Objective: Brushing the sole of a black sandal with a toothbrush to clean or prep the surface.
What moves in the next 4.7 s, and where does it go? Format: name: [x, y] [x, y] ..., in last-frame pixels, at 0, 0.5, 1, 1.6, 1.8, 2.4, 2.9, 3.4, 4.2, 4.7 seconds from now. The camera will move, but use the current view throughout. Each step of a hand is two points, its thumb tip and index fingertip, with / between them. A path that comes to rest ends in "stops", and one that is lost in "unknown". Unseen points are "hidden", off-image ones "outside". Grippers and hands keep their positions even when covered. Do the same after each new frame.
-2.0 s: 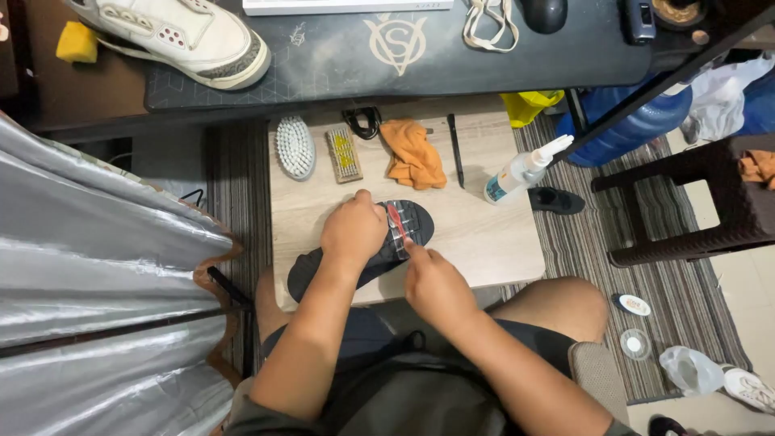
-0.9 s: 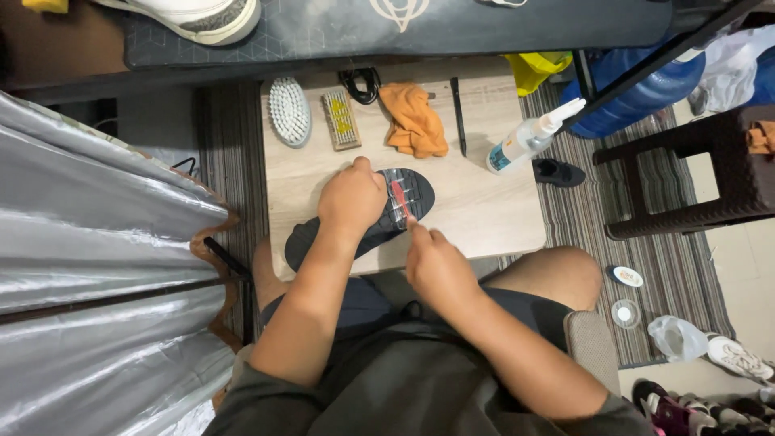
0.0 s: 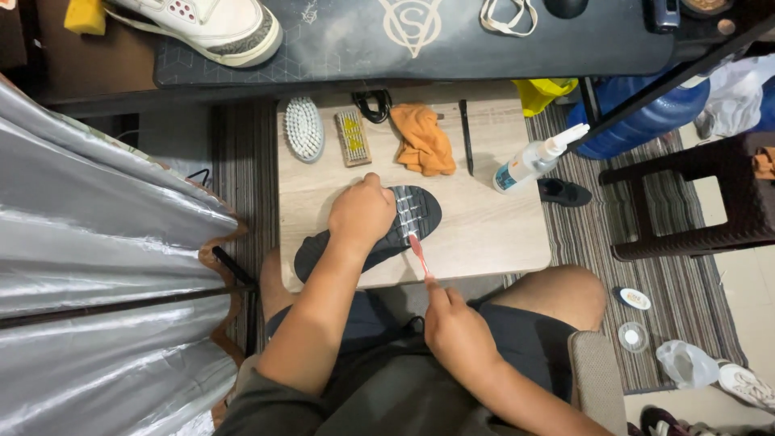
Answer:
red toothbrush: [425, 266] [409, 208] [418, 239] [408, 215] [403, 199] [426, 267] [404, 200] [422, 257] [404, 198] [425, 264]
right hand: [435, 309]/[432, 277] [416, 234]/[414, 213] [424, 277]/[421, 247] [416, 248]/[413, 222] [408, 226]/[407, 204] [436, 304]/[430, 275] [410, 225]/[409, 206] [438, 299]/[432, 276] [411, 223]/[409, 204] [434, 305]/[430, 275]

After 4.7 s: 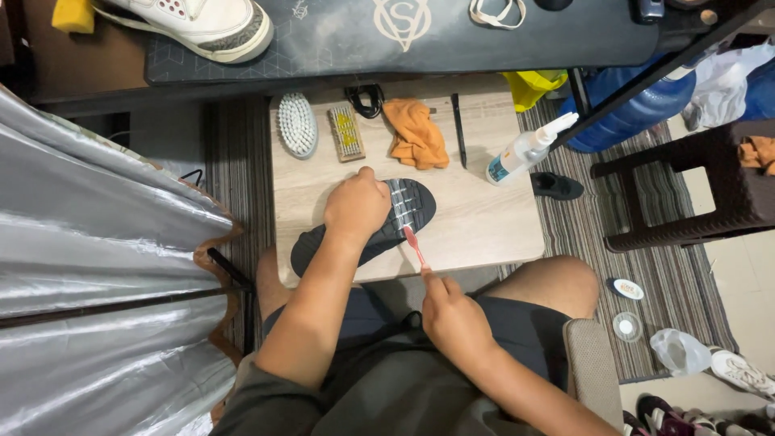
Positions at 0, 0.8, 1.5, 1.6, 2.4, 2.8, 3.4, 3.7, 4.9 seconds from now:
red toothbrush: [421, 258] [403, 205] [409, 220] [406, 206] [422, 256] [408, 214] [413, 234] [421, 258] [419, 255]
right hand: [431, 298]/[427, 268] [411, 239]/[407, 213] [418, 252]/[414, 228] [414, 237]/[409, 212] [431, 295]/[427, 269] [415, 251]/[412, 222] [421, 276]/[420, 247] [436, 298]/[433, 281] [433, 295]/[426, 271]

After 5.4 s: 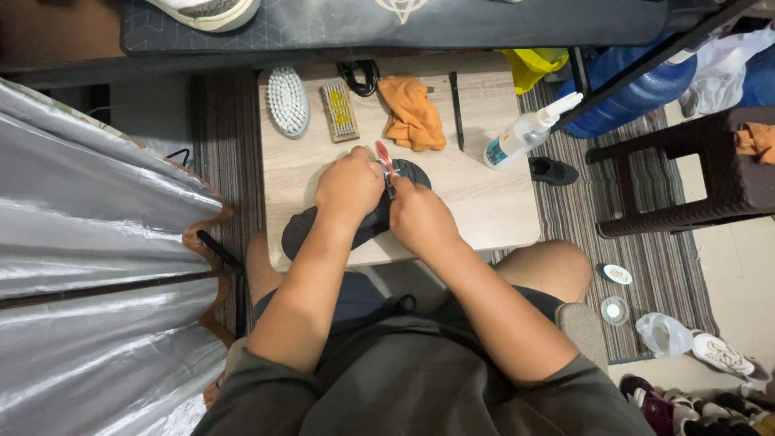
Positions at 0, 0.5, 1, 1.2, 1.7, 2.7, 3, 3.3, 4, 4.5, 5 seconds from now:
red toothbrush: [392, 172] [416, 238] [404, 202] [397, 177] [416, 229] [409, 214] [418, 246] [404, 201] [417, 237] [426, 202] [451, 208]
left hand: [368, 164]/[362, 168] [370, 163]/[363, 167] [368, 163]/[363, 167] [367, 163]/[362, 166] [370, 163]/[363, 167] [370, 162]/[362, 166] [369, 163]/[363, 166] [369, 163]/[361, 167] [368, 163]/[363, 168] [368, 164]/[363, 169] [383, 185]/[378, 188]
right hand: [399, 196]/[396, 178] [427, 277]/[423, 251] [412, 235]/[409, 216] [401, 206]/[400, 189] [428, 268]/[423, 246] [417, 251]/[414, 228] [427, 281]/[423, 259] [410, 238]/[408, 213] [428, 276]/[424, 253] [439, 227]/[435, 201] [467, 221]/[458, 208]

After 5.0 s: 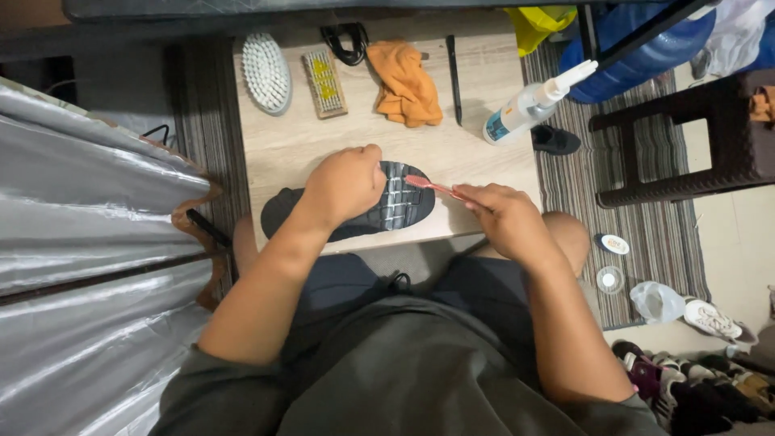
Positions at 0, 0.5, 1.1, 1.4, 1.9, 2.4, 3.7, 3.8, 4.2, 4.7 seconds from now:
left hand: [374, 166]/[369, 169] [372, 173]/[356, 179] stops
right hand: [465, 204]/[455, 190] [480, 181]/[479, 199] [469, 167]/[477, 190] [473, 166]/[479, 193] [465, 164]/[471, 189] [459, 163]/[468, 188] [464, 162]/[473, 187] [455, 162]/[465, 185] [465, 164]/[474, 189] [455, 160]/[466, 185]

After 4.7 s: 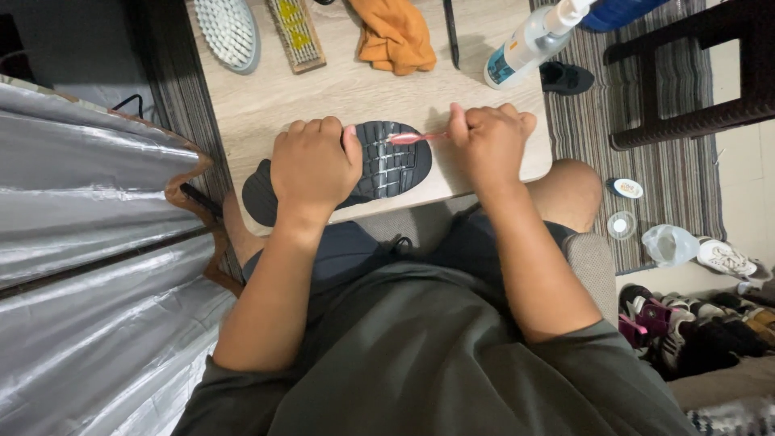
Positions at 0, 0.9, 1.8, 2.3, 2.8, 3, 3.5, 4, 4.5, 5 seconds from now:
red toothbrush: [435, 136] [420, 136] [442, 135] [439, 134] [431, 130] [430, 131] [434, 138] [431, 153] [421, 153] [423, 154]
right hand: [452, 109]/[465, 137] [435, 110]/[446, 139] [459, 112]/[471, 140] [453, 109]/[465, 137] [448, 105]/[460, 134] [447, 106]/[458, 137] [454, 115]/[464, 142] [448, 128]/[458, 157] [439, 125]/[449, 154] [443, 126]/[452, 154]

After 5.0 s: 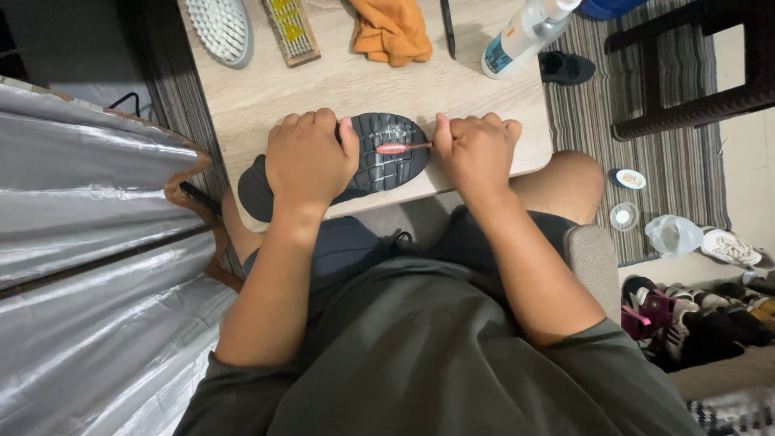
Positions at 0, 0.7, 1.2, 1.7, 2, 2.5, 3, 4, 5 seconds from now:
red toothbrush: [420, 147] [431, 140] [422, 141] [419, 142] [442, 139] [444, 138] [443, 139] [422, 143] [418, 141]
right hand: [439, 118]/[449, 146] [448, 114]/[459, 140] [437, 112]/[451, 139] [435, 112]/[450, 138] [459, 115]/[470, 139] [460, 114]/[470, 137] [459, 113]/[471, 137] [435, 114]/[450, 140] [432, 112]/[449, 139]

